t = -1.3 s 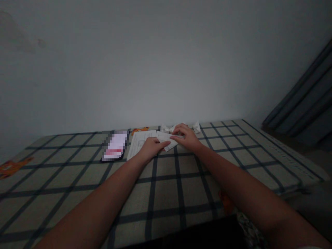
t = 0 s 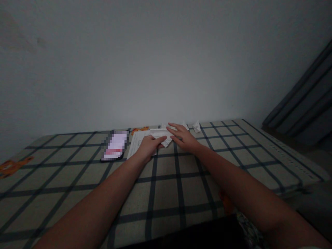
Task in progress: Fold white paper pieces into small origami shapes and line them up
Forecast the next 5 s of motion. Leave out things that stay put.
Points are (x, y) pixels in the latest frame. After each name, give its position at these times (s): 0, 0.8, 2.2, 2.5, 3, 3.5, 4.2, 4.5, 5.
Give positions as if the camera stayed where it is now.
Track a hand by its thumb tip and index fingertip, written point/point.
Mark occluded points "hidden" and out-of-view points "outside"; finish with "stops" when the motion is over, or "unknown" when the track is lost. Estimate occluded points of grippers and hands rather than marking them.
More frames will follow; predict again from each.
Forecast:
left hand: (167, 137)/(167, 136) (165, 138)/(165, 138) (164, 134)/(165, 131) (161, 131)/(166, 132) (160, 130)/(166, 130) (163, 133)/(164, 132) (168, 137)/(167, 137) (163, 133)/(165, 133) (159, 131)/(162, 131)
right hand: (172, 138)/(166, 129) (172, 139)/(169, 138) (172, 134)/(171, 139) (172, 134)/(172, 139) (174, 131)/(176, 138) (174, 133)/(175, 139) (172, 139)/(172, 140) (173, 134)/(173, 138) (176, 128)/(177, 134)

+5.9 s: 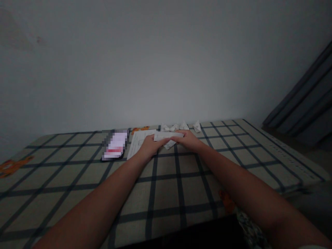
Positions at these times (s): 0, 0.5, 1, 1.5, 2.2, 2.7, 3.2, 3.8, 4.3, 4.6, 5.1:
white folded paper: (169, 137) (169, 138) (165, 135) (163, 134) (167, 139) (170, 135) (172, 130) (168, 132) stops
left hand: (168, 140)/(167, 137) (169, 141)/(168, 139) (163, 136)/(161, 135) (162, 134)/(161, 132) (165, 137)/(163, 137) (160, 134)/(161, 134) (156, 131)/(159, 129) (158, 130)/(159, 135) (159, 131)/(158, 131) (159, 132)/(159, 133) (163, 137)/(163, 132)
right hand: (172, 138)/(173, 140) (172, 140)/(171, 140) (174, 136)/(175, 138) (176, 135)/(177, 140) (173, 139)/(173, 140) (176, 134)/(178, 136) (179, 130)/(179, 132) (178, 130)/(181, 135) (179, 128)/(179, 133) (179, 128)/(177, 130) (178, 131)/(176, 130)

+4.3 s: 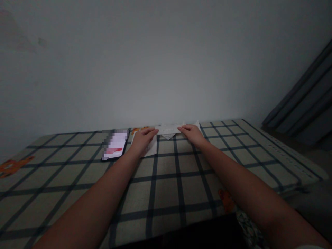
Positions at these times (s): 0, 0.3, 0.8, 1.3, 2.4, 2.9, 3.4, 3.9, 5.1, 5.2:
white folded paper: (168, 131) (168, 131) (169, 130) (168, 129) (166, 141) (166, 141) (168, 142) (169, 141) (168, 139) (168, 138)
left hand: (159, 131)/(158, 131) (159, 132)/(159, 133) (163, 137)/(163, 132) (161, 133)/(160, 137) (167, 141)/(166, 142) (168, 139)/(164, 146) (170, 143)/(167, 147) (170, 143)/(168, 146) (169, 140)/(169, 140) (169, 140)/(169, 140)
right hand: (179, 128)/(179, 132) (179, 128)/(177, 130) (178, 131)/(176, 129) (176, 130)/(175, 132) (173, 136)/(171, 135) (174, 132)/(174, 138) (173, 133)/(175, 141) (172, 137)/(174, 142) (170, 140)/(174, 144) (170, 141)/(174, 145)

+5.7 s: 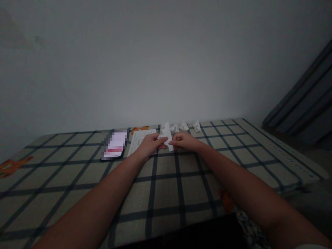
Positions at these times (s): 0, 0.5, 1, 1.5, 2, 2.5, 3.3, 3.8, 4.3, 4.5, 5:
white folded paper: (167, 136) (166, 135) (163, 131) (166, 135) (168, 140) (169, 142) (170, 144) (168, 141) (168, 140) (167, 137) (166, 136)
left hand: (168, 139)/(168, 140) (168, 138)/(167, 139) (165, 135)/(165, 135) (169, 138)/(169, 139) (170, 140)/(170, 143) (169, 140)/(170, 143) (170, 142)/(172, 146) (168, 139)/(170, 143) (168, 138)/(169, 141) (167, 136)/(168, 139) (169, 138)/(167, 138)

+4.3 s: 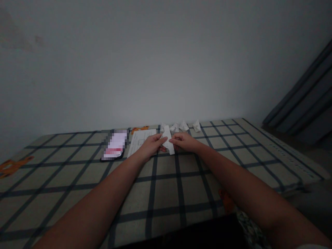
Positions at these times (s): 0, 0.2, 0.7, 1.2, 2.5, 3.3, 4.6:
left hand: (168, 138)/(169, 141) (167, 136)/(168, 138) (169, 138)/(167, 138) (169, 139)/(168, 134) (169, 138)/(169, 139) (170, 140)/(169, 139) (166, 137)/(166, 130)
right hand: (170, 141)/(174, 146) (170, 141)/(175, 147) (170, 142)/(176, 146) (171, 138)/(175, 144) (170, 141)/(171, 141) (169, 144)/(171, 142) (176, 140)/(171, 132)

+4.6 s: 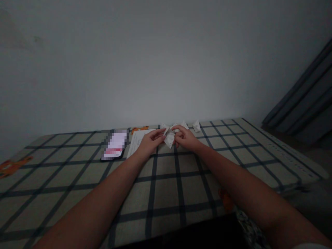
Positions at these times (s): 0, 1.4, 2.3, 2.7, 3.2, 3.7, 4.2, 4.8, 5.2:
left hand: (166, 137)/(166, 130) (165, 135)/(165, 131) (165, 134)/(165, 132) (165, 135)/(165, 137) (166, 136)/(164, 139) (166, 136)/(164, 140) (167, 138)/(159, 138) (168, 140)/(166, 147) (169, 140)/(168, 147)
right hand: (176, 140)/(171, 132) (170, 140)/(170, 138) (171, 137)/(175, 141) (172, 136)/(173, 140) (172, 137)/(172, 140) (171, 138)/(171, 141) (171, 138)/(174, 140) (170, 141)/(169, 136) (172, 138)/(172, 137)

